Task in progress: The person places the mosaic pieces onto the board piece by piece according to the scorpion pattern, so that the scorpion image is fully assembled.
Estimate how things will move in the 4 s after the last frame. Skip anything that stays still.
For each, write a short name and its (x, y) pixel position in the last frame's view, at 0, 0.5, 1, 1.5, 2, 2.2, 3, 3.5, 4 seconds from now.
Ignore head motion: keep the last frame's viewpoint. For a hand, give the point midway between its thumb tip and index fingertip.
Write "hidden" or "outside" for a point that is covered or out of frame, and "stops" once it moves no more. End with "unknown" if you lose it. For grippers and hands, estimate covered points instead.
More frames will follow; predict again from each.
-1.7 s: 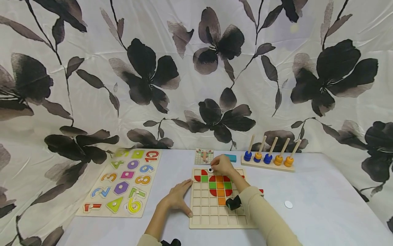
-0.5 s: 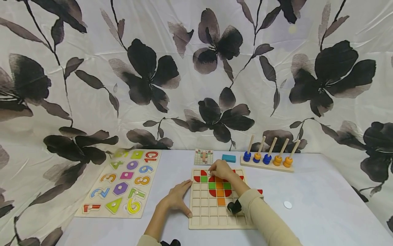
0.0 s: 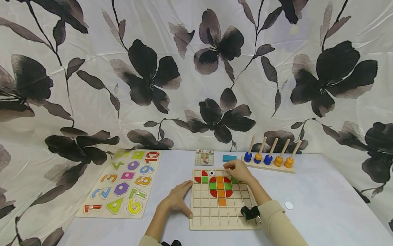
white round eye piece: (289, 206) (289, 206) (289, 206) (289, 204) (286, 202) (279, 190) (238, 166) (231, 163) (228, 162)
right hand: (219, 168) (266, 184) (285, 198) (282, 203) (279, 199) (272, 188) (230, 164) (222, 163) (223, 162)

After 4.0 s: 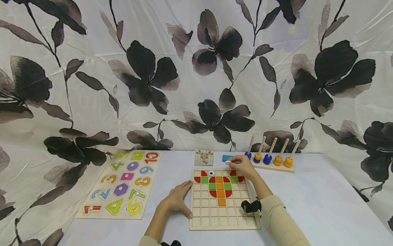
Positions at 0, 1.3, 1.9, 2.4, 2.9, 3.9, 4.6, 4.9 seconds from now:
white round eye piece: (228, 162) (225, 169) (225, 173) stops
right hand: (222, 162) (220, 167) (219, 171) (230, 168) (262, 182) (253, 193) (255, 195) (258, 195)

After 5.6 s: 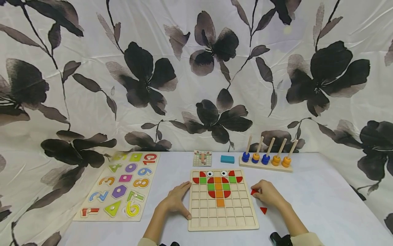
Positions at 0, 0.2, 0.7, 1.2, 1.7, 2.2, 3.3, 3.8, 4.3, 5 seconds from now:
red quarter-circle piece: (254, 192) (254, 192) (250, 187) (236, 189) (230, 192) (222, 211) stops
right hand: (246, 191) (246, 192) (241, 185) (230, 187) (223, 191) (213, 209) (214, 210) (231, 200) (262, 190) (257, 191)

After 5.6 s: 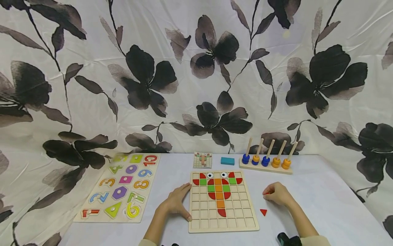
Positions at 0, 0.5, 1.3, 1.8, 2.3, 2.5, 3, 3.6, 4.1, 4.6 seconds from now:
red triangle piece: (266, 193) (262, 191) (233, 205) (230, 210) (230, 211) (230, 211) stops
right hand: (258, 195) (253, 192) (225, 202) (224, 207) (222, 210) (222, 211) (219, 213) (221, 212) (222, 213) (231, 205)

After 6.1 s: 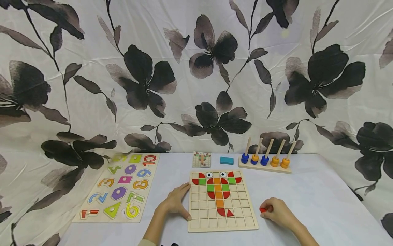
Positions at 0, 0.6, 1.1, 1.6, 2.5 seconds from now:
red triangle piece: (263, 210) (250, 209) (230, 216) (231, 220) hidden
right hand: (253, 211) (241, 208) (224, 216) (223, 221) unknown

